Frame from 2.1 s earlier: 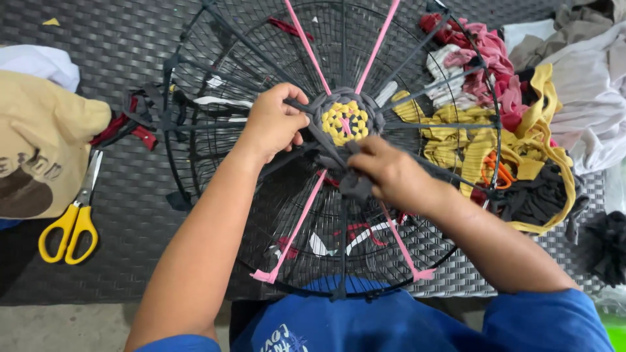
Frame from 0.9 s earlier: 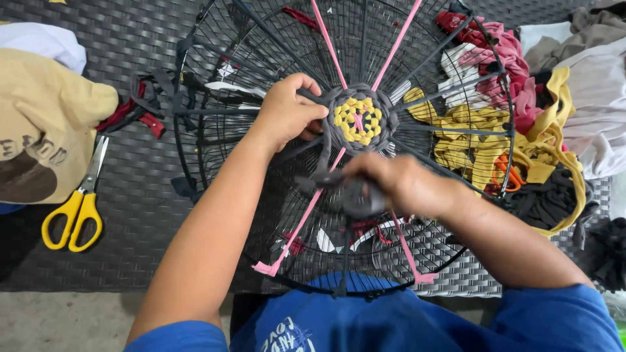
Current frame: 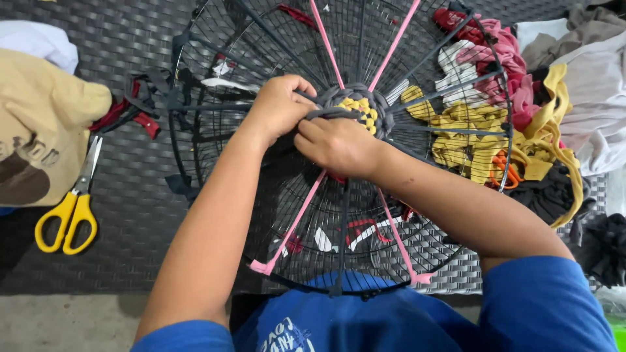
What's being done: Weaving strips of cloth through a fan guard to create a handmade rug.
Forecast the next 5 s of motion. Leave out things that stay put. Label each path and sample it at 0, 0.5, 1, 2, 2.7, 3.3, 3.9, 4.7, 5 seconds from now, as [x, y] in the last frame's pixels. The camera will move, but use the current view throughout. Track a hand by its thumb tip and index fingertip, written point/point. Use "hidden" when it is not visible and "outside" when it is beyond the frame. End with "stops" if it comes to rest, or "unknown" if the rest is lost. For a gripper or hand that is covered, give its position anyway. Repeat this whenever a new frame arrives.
round black wire fan guard with woven rug: [353, 117] [355, 119] [353, 116] [354, 116] [354, 113] [359, 117] [361, 116] [366, 109] [365, 106]
dark gray cloth strip: [328, 114] [312, 131] [334, 149] [403, 118] [369, 144] [415, 138] [424, 137] [405, 120] [362, 129]
left hand: [315, 107]/[319, 96] [312, 108]/[315, 94] [313, 113]/[312, 93] [320, 122]/[307, 90] [324, 126]/[312, 91] [321, 135]/[315, 86] [321, 140]/[325, 98] [319, 154]/[316, 147] [322, 169]/[314, 159]
right hand: [299, 137]/[297, 137] [324, 172]/[285, 143] [367, 149]/[345, 148] [347, 156]/[360, 163] [373, 155]/[382, 147] [421, 156]/[408, 121] [450, 149]/[437, 127] [428, 121]/[419, 107] [372, 143]/[372, 137]

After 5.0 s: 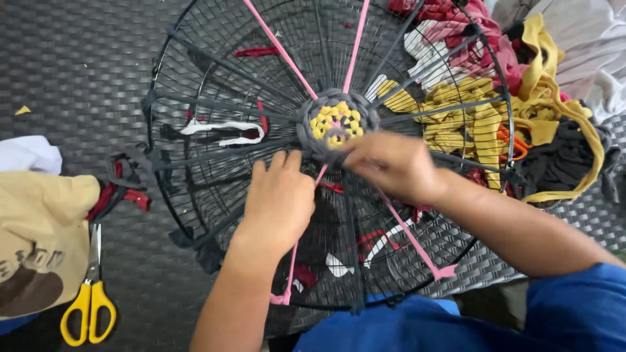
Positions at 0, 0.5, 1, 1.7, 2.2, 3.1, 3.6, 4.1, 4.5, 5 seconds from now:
round black wire fan guard with woven rug: [336, 125] [337, 122] [339, 113] [343, 113] [338, 109] [330, 102] stops
dark gray cloth strip: [337, 152] [320, 166] [325, 153] [365, 167] [401, 127] [357, 150] [351, 153] [353, 150] [356, 144] [350, 143]
left hand: [312, 199]/[301, 190] [296, 187]/[291, 189] [293, 176]/[287, 182] [288, 176]/[285, 179] [304, 168]/[314, 148] [333, 143]/[328, 141] [331, 133]/[325, 141] [319, 135]/[308, 137] [330, 141]/[330, 139] [320, 133]/[317, 139]
right hand: [352, 162]/[350, 157] [335, 185]/[329, 184] [349, 159]/[331, 161] [393, 166]/[369, 148] [429, 129]/[408, 101] [372, 157]/[362, 136] [363, 157]/[363, 147] [366, 155]/[362, 141] [371, 146]/[376, 147] [362, 152]/[358, 134]

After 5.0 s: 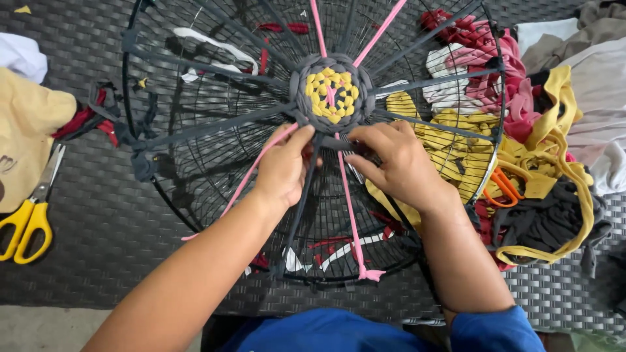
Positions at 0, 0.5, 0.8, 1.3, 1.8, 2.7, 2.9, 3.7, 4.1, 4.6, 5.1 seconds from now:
dark gray cloth strip: [340, 145] [353, 132] [357, 135] [403, 127] [420, 120] [392, 134] [391, 125] [359, 154] [345, 152] [354, 146] [349, 146]
left hand: [315, 127]/[310, 132] [326, 128]/[318, 132] [338, 127]/[342, 131] [329, 129]/[335, 131] [323, 135]/[332, 136] [325, 136]/[334, 137] [326, 135]/[336, 136] stops
right hand: [350, 158]/[351, 138] [373, 130]/[375, 128] [371, 136]/[372, 133] [449, 129]/[446, 119] [474, 128]/[459, 123] [426, 138]/[421, 126] [441, 117]/[442, 116] [402, 156]/[386, 140] [364, 153]/[357, 142] [353, 153]/[354, 137] [373, 148]/[353, 112]

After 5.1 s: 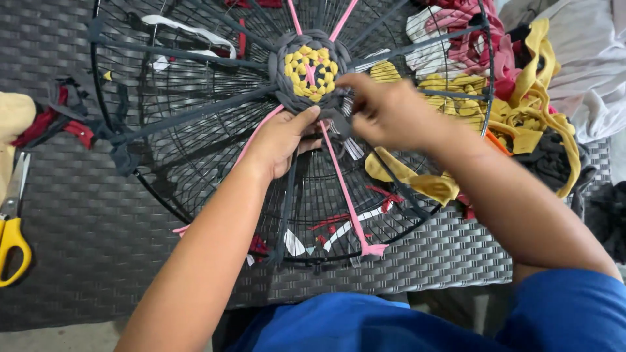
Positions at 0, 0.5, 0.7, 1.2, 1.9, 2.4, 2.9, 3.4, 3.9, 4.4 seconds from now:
round black wire fan guard with woven rug: [310, 73] [311, 73] [311, 71] [310, 71] [312, 75] [317, 70] [320, 78] [325, 82] [324, 82] [322, 88]
dark gray cloth strip: [338, 119] [381, 104] [353, 75] [355, 74] [347, 99] [348, 95] [344, 113] [350, 121] [402, 119] [393, 128]
left hand: [316, 111]/[323, 113] [313, 112]/[322, 113] [313, 111]/[322, 114] [315, 115]/[324, 114] [318, 117]/[326, 116] [314, 96]/[325, 103] [313, 114]/[316, 123] [331, 129]/[333, 116] [353, 125]/[352, 128] [341, 143]/[339, 134]
right hand: [363, 119]/[340, 83] [401, 85]/[393, 73] [370, 132]/[368, 121] [362, 75]/[370, 75] [354, 106]/[362, 109] [355, 87]/[361, 86] [347, 104]/[353, 112] [361, 121]/[356, 116] [450, 127]/[422, 109] [430, 136]/[416, 112]

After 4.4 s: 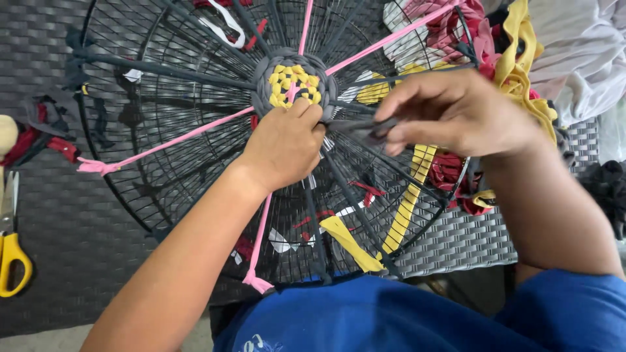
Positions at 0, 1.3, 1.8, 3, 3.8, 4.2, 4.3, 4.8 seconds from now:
dark gray cloth strip: [364, 128] [385, 87] [381, 43] [380, 76] [405, 61] [378, 81] [375, 88] [376, 92]
left hand: [317, 143]/[315, 134] [313, 135]/[313, 128] [319, 120]/[324, 108] [347, 83]/[348, 84] [343, 106]/[346, 104] [349, 97]/[341, 98] [351, 100]/[343, 98] [345, 89]/[345, 89]
right hand: [396, 139]/[381, 115] [397, 57]/[382, 49] [404, 12]/outside [413, 74]/[404, 62] [432, 18]/[451, 28] [402, 91]/[407, 73] [398, 106]/[393, 79] [399, 108]/[392, 102]

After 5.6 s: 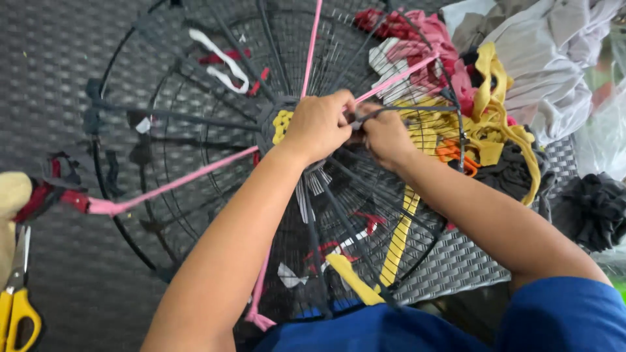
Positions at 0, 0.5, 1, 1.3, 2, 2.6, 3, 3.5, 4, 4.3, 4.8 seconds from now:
dark gray cloth strip: [356, 124] [354, 108] [338, 93] [343, 91] [348, 89] [332, 92] [338, 108] [325, 74] [320, 88] [292, 74] [283, 84]
left hand: [349, 127]/[347, 117] [350, 98]/[360, 96] [328, 82]/[324, 61] [341, 73]/[352, 64] [329, 102]/[340, 72] [316, 95]/[327, 77] [316, 99]/[329, 82] [325, 85]/[316, 63] [295, 76]/[298, 69] [271, 57]/[251, 46] [250, 76]/[253, 78]
right hand: [359, 107]/[355, 109] [366, 111]/[362, 95] [364, 114]/[360, 105] [349, 130]/[340, 124] [352, 107]/[356, 117] [328, 105]/[336, 103] [343, 89]/[344, 87] [329, 73]/[316, 61] [342, 83]/[332, 84] [324, 113]/[322, 113] [322, 113]/[321, 117]

